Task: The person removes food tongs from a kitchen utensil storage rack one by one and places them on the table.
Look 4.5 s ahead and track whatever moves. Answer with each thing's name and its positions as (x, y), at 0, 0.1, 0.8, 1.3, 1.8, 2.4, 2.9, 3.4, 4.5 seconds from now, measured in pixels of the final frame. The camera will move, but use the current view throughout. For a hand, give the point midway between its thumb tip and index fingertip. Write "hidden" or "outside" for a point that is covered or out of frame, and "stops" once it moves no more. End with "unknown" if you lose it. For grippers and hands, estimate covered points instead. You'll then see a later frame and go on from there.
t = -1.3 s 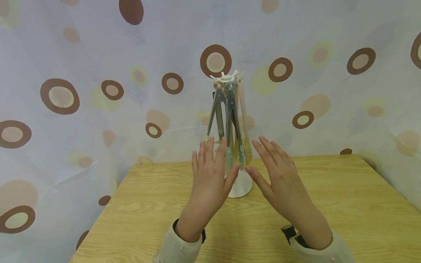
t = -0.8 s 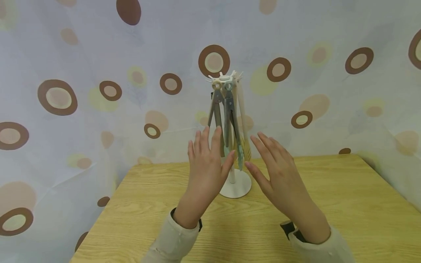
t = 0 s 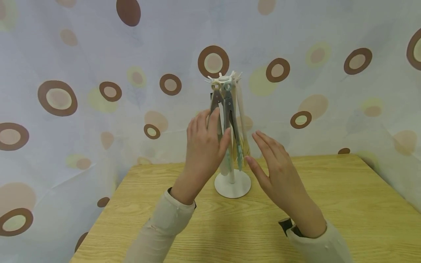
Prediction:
left hand: (229, 120) (229, 117) (224, 98) (213, 83) stops

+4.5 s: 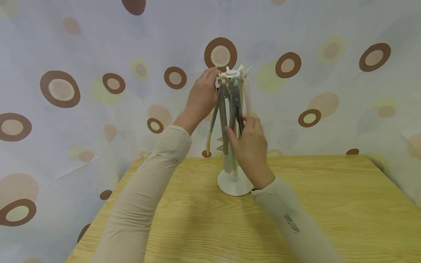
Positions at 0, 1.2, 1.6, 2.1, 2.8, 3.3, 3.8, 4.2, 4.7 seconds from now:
metal tongs with teal tips: (237, 123) (237, 123) (238, 122) (238, 121) (240, 121) (244, 121) (250, 122) (259, 124) (279, 129)
right hand: (239, 123) (238, 130) (239, 130) (240, 128) (241, 127) (245, 131) (251, 131) (261, 133) (279, 138)

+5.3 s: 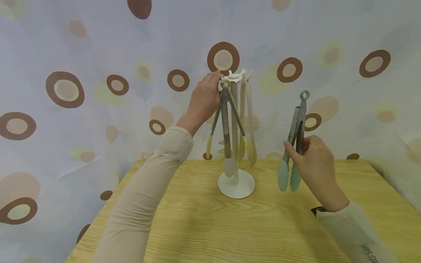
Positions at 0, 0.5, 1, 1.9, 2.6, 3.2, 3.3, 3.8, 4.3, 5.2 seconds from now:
metal tongs with teal tips: (296, 139) (306, 142) (316, 146) (329, 155) (339, 163) (342, 169) (342, 171) (343, 175) (343, 177) (340, 181)
right hand: (295, 145) (305, 147) (314, 149) (327, 157) (334, 164) (337, 172) (337, 172) (339, 175) (339, 177) (337, 181)

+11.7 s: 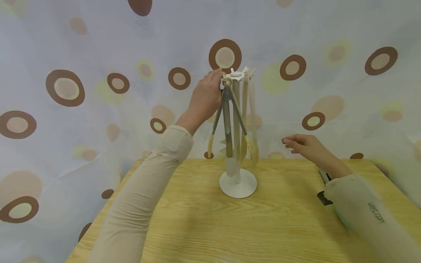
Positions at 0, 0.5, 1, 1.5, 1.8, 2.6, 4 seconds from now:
right hand: (286, 140) (267, 126) (259, 117) (254, 117) (252, 119) (253, 121) (257, 121)

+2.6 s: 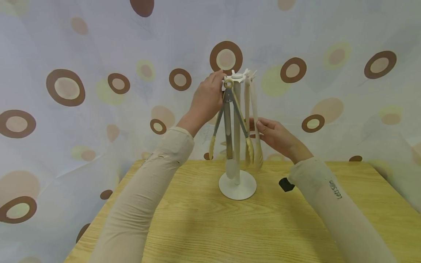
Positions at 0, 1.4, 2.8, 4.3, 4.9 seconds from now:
cream slotted plastic tongs: (252, 121) (255, 120) (263, 120) (269, 127) (281, 132)
right hand: (254, 123) (257, 122) (263, 122) (271, 128) (280, 130)

